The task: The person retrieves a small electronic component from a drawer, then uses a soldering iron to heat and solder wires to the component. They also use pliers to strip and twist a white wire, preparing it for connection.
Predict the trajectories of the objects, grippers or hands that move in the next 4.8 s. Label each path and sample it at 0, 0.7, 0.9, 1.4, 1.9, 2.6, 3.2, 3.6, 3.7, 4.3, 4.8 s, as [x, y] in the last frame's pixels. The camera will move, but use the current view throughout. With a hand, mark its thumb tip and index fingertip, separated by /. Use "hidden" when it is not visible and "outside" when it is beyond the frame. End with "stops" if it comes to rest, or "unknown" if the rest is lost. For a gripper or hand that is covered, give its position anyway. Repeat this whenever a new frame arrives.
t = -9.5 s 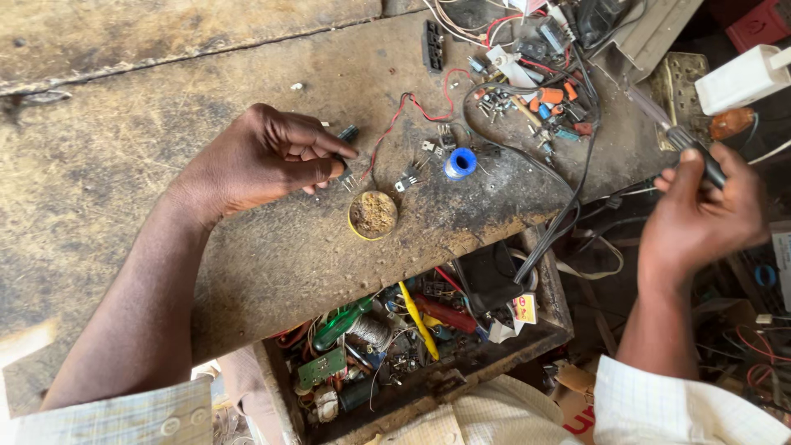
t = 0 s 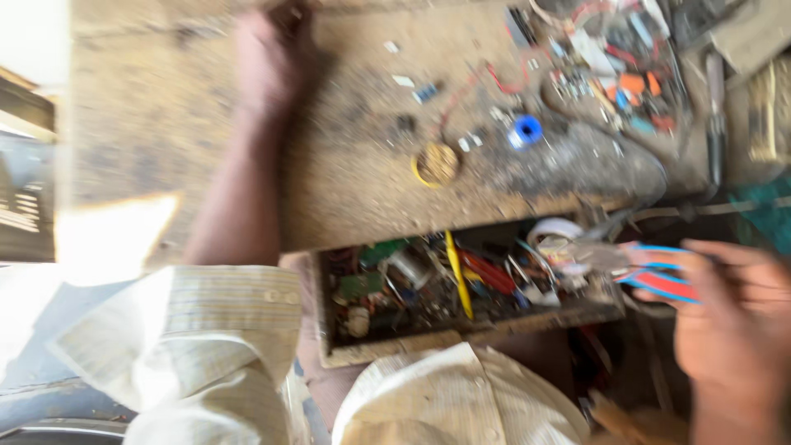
pliers with red and blue handles: [624, 263] [466, 29] outside outside outside outside [413, 15] [412, 15] [412, 19] [406, 23] [402, 26]
white wire: hidden hidden hidden [296, 160] [337, 137] [352, 140] [362, 126] [362, 127] [362, 127] [364, 132] [363, 137]
left hand: outside outside outside outside outside [391, 18]/[402, 18] [370, 2]/[384, 2] [375, 10]/[389, 7] [375, 9]/[389, 6] [377, 17]/[387, 19] [403, 32]/[379, 14]
right hand: [694, 262]/[698, 241] [468, 34]/[466, 27] outside [414, 1]/outside outside [411, 8]/outside [430, 39]/outside [432, 42]/outside [433, 43]/[427, 6] [429, 46]/[429, 21] [425, 51]/[425, 22]

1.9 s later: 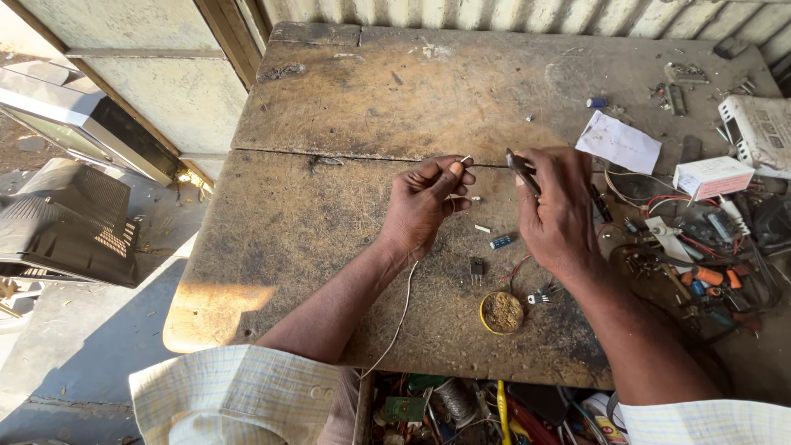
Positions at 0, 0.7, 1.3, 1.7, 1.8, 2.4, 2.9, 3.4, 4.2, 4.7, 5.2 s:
pliers with red and blue handles: [524, 174] [542, 183] [498, 186] [497, 186] [496, 187] [490, 189] [487, 190] [492, 192] [539, 176] [540, 167] [505, 183]
white wire: [410, 274] [424, 282] [435, 270] [435, 271] [434, 271] [435, 273] [433, 280] [434, 282] [426, 267] [427, 266] [433, 266]
left hand: [454, 169]/[467, 166] [480, 191]/[489, 189] [464, 176]/[475, 176] [467, 182]/[478, 179] [467, 181]/[479, 179] [467, 185]/[474, 185] [488, 204]/[469, 183] [487, 201]/[451, 211] [459, 173]/[466, 170] [460, 174]/[467, 172] [465, 175]/[474, 177]
right hand: [520, 178]/[523, 156] [499, 190]/[508, 181] [510, 206]/[510, 175] [511, 208]/[510, 175] [512, 208]/[511, 182] [508, 209]/[511, 192] [503, 213]/[508, 191] [509, 194]/[504, 193] [519, 183]/[518, 169] [525, 188]/[531, 173] [515, 204]/[520, 173]

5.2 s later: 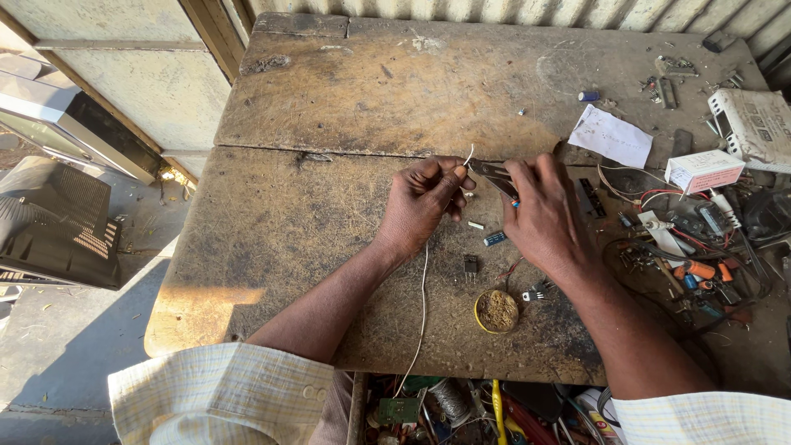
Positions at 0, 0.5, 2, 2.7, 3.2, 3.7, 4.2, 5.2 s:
pliers with red and blue handles: [498, 178] [496, 182] [499, 190] [520, 179] [527, 193] [529, 193] [533, 194] [524, 178]
white wire: [426, 265] [427, 266] [405, 289] [389, 287] [380, 293] stops
left hand: [458, 171]/[467, 172] [463, 175]/[473, 175] [472, 180]/[437, 202] [468, 194]/[473, 182] [457, 200]/[473, 174] [466, 200]/[473, 178] [466, 198]/[471, 178] [457, 185]/[459, 178]
right hand: [508, 200]/[513, 169] [507, 203]/[509, 177] [495, 173]/[490, 181] [517, 197]/[533, 159] [500, 195]/[504, 174] [504, 191]/[507, 179] [503, 190]/[508, 168] [525, 195]/[539, 178]

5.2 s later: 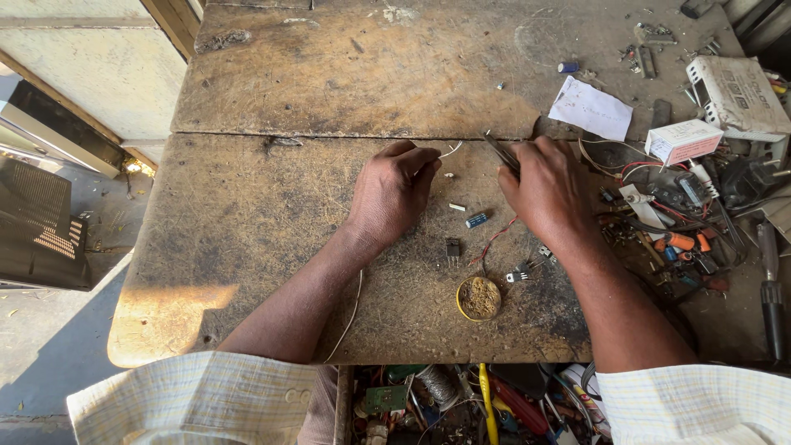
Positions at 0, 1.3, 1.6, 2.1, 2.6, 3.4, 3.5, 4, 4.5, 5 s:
pliers with red and blue handles: [504, 155] [525, 140] [499, 138] [479, 163] [469, 163] [464, 166] [462, 164] [469, 159] [529, 147] [535, 141]
white wire: [361, 278] [362, 265] [385, 252] [391, 254] [394, 252] [341, 315] [342, 315] [343, 315] [467, 156] [369, 263]
left hand: [436, 164]/[437, 156] [435, 156]/[440, 155] [439, 152]/[446, 155] [446, 157]/[455, 158] [445, 161]/[453, 157] [468, 178]/[422, 185] [468, 177]/[420, 186] [464, 166]/[409, 185] [465, 173]/[434, 199] [447, 159]/[436, 167]
right hand: [506, 172]/[520, 154] [507, 153]/[507, 136] [498, 153]/[498, 117] [498, 182]/[481, 138] [483, 184]/[485, 159] [465, 178]/[471, 167] [464, 176]/[472, 172] [465, 166]/[463, 151] [528, 109]/[527, 118] [524, 135]/[514, 129]

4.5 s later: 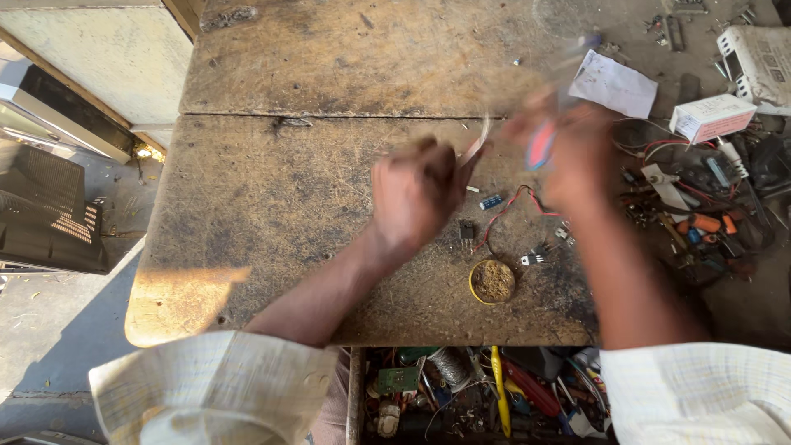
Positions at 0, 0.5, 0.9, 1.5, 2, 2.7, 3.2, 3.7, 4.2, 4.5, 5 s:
pliers with red and blue handles: [548, 124] [554, 118] [524, 128] [504, 109] stops
white wire: [483, 133] [382, 245] [378, 252] [360, 276] [359, 279] [362, 274] [361, 276] [362, 275] [363, 274] [364, 275] [475, 143]
left hand: [480, 152]/[448, 179] [462, 137]/[450, 146] [471, 159]/[478, 146] [468, 159]/[471, 145] [469, 158]/[472, 142] [468, 152]/[468, 139] [469, 157]/[471, 142] [469, 153]/[469, 135] [469, 150]/[465, 142] [466, 154]/[462, 147] [467, 157]/[468, 104]
right hand: [548, 83]/[546, 93] [543, 111]/[532, 105] [522, 147]/[541, 122] [510, 143]/[511, 108] [509, 140]/[511, 113] [510, 142]/[510, 109] [507, 138]/[509, 115] [507, 138]/[510, 116] [506, 137]/[510, 120] [497, 143]/[502, 125] [491, 147]/[496, 127]

